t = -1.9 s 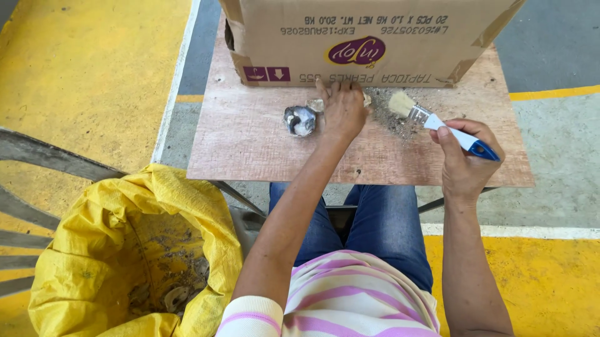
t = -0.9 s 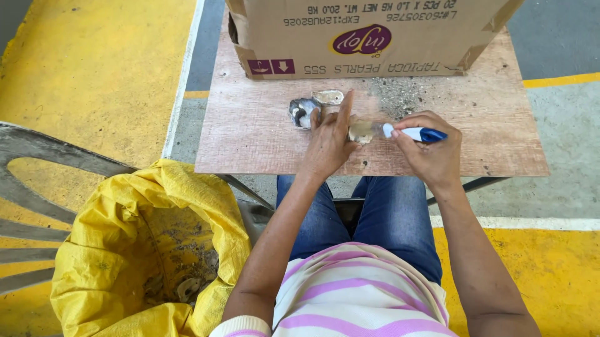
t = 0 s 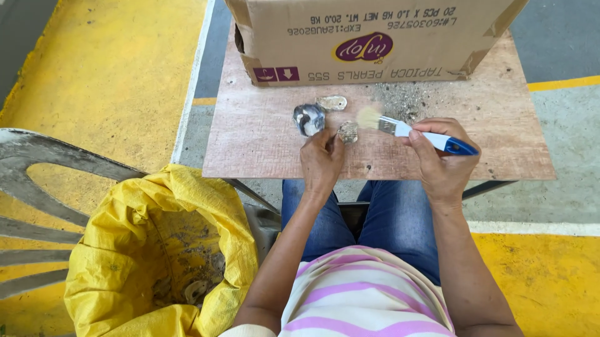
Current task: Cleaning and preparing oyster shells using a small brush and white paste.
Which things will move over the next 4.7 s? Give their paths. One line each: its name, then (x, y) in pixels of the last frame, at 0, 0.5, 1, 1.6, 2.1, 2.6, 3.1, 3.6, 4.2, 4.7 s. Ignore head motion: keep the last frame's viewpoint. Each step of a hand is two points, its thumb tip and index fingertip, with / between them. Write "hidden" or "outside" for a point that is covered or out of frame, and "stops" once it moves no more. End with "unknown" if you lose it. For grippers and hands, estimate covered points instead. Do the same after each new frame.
small brush with blue and white handle: (414, 133) (390, 136) (393, 145) (389, 142) (428, 137) (398, 151) (382, 141) (361, 138) (429, 136) (427, 155)
small white oyster shell with dark spot: (348, 132) (342, 133) (341, 136) (337, 139) (356, 149) (362, 152) (359, 151) (355, 151) (354, 151) hidden
left hand: (337, 139)/(336, 139) (337, 141)/(335, 142) (338, 145)/(335, 144) (337, 146)/(333, 142) (343, 151)/(343, 148) (348, 162)/(352, 156) (346, 163)/(352, 156) (345, 163)/(352, 156) (342, 161)/(347, 153) outside
right hand: (405, 136)/(409, 132) (391, 139)/(394, 134) (391, 143)/(394, 139) (388, 141)/(391, 135) (423, 137)/(427, 135) (390, 150)/(394, 148) (378, 140)/(378, 138) (364, 138)/(365, 138) (429, 132)/(430, 130) (434, 153)/(435, 149)

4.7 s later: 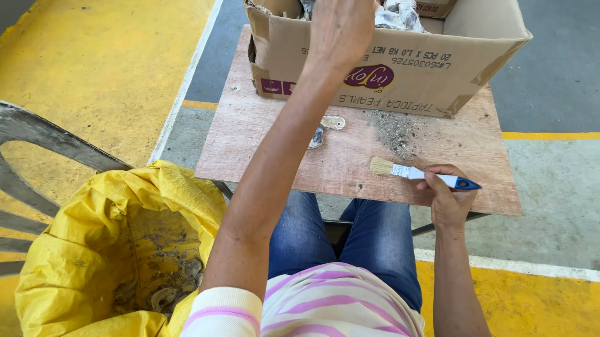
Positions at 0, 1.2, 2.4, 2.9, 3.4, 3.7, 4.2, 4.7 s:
small brush with blue and white handle: (422, 175) (389, 162) (399, 161) (399, 177) (400, 153) (400, 149) (434, 148) (388, 162)
oval cream oyster shell: (333, 123) (344, 148) (340, 152) (336, 148) (338, 150) (339, 151) (347, 157) (351, 149)
left hand: (369, 5)/(367, 5) (349, 158)/(339, 134) (340, 158)/(332, 141) (339, 156)/(330, 139) (336, 157)/(327, 138) (336, 157)/(327, 135) (350, 159)/(339, 158) (345, 158)/(342, 163)
right hand: (428, 174)/(430, 171) (394, 168)/(396, 161) (394, 164)/(397, 161) (403, 175)/(405, 173) (393, 156)/(397, 150) (393, 148)/(396, 144) (437, 145)/(438, 143) (392, 166)/(392, 161)

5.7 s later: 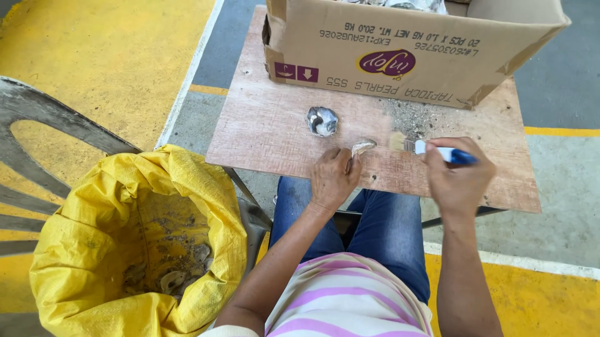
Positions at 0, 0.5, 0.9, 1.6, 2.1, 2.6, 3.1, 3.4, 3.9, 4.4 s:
small brush with blue and white handle: (431, 149) (403, 150) (419, 146) (413, 162) (412, 154) (386, 149) (367, 148) (355, 142) (353, 133) (351, 129)
oval cream oyster shell: (362, 147) (352, 140) (355, 138) (405, 13) hidden hidden hidden hidden hidden hidden
dark blue-grey oyster shell: (322, 121) (322, 121) (322, 121) (322, 121) (322, 121) (328, 139) (317, 139) stops
left hand: (355, 154)/(347, 161) (350, 145)/(344, 161) (345, 140)/(341, 154) (398, 13)/(384, 34) (331, 132)/(318, 96) (320, 152)/(337, 94) (328, 155)/(303, 135) (329, 151)/(309, 129) stops
right hand: (427, 146)/(428, 143) (409, 147)/(411, 143) (412, 147)/(414, 143) (421, 160)/(420, 157) (420, 155)/(418, 151) (399, 150)/(397, 145) (372, 150)/(374, 143) (358, 140)/(359, 134) (358, 130)/(359, 127) (352, 122)/(354, 119)

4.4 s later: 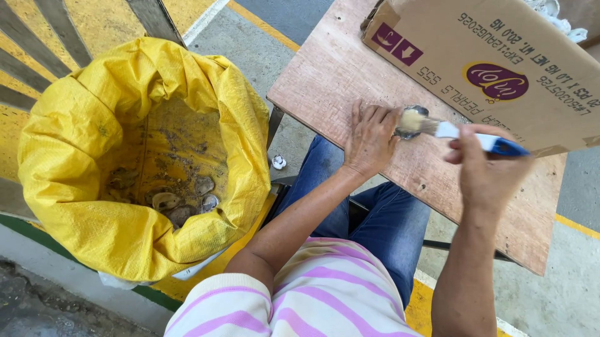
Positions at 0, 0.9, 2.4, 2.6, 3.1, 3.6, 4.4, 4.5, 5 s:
small brush with blue and white handle: (457, 134) (471, 140) (494, 176) (500, 171) (491, 162) (471, 164) (499, 179) (509, 165) (476, 161)
dark blue-grey oyster shell: (411, 123) (405, 122) (464, 130) (467, 139) (468, 142) (478, 148) (516, 150) (522, 152) (533, 156)
left hand: (396, 142)/(399, 109) (397, 140)/(397, 107) (406, 127)/(402, 129) (406, 132)/(404, 133) (409, 143)/(406, 133) (408, 142)/(403, 134) (416, 143)/(411, 130) stops
right hand: (466, 128)/(466, 126) (469, 140)/(468, 136) (507, 177)/(506, 174) (512, 174)/(510, 170) (500, 161)/(496, 158) (480, 166)/(478, 163) (497, 179)/(496, 174) (510, 168)/(509, 163) (487, 159)/(483, 158)

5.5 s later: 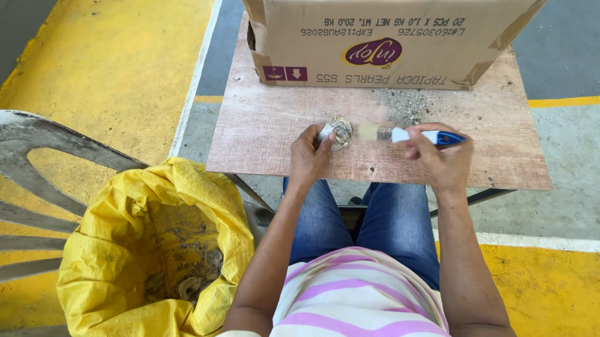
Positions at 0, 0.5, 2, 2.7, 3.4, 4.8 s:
small brush with blue and white handle: (409, 136) (392, 149) (367, 129) (398, 139) (381, 147) (411, 147)
left hand: (331, 136)/(328, 137) (326, 143)/(328, 134) (327, 142)/(327, 136) (322, 138)/(320, 140) (318, 137)/(318, 140) (261, 152)/(254, 161)
right hand: (409, 135)/(409, 133) (391, 151)/(389, 147) (375, 128)/(375, 122) (397, 133)/(397, 132) (381, 149)/(380, 145) (417, 148)/(415, 143)

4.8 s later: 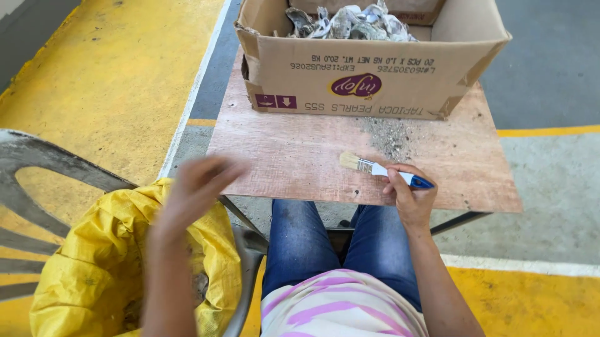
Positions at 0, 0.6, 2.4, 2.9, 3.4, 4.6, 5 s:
small brush with blue and white handle: (384, 171) (375, 167) (373, 173) (372, 173) (374, 175) stops
large pearly white oyster shell: hidden hidden hidden hidden (137, 289) (311, 124) (311, 123)
left hand: (243, 174)/(236, 183) (130, 242)/(139, 243) unknown
right hand: (390, 173)/(389, 168) (381, 168)/(378, 165) (379, 174)/(377, 169) stops

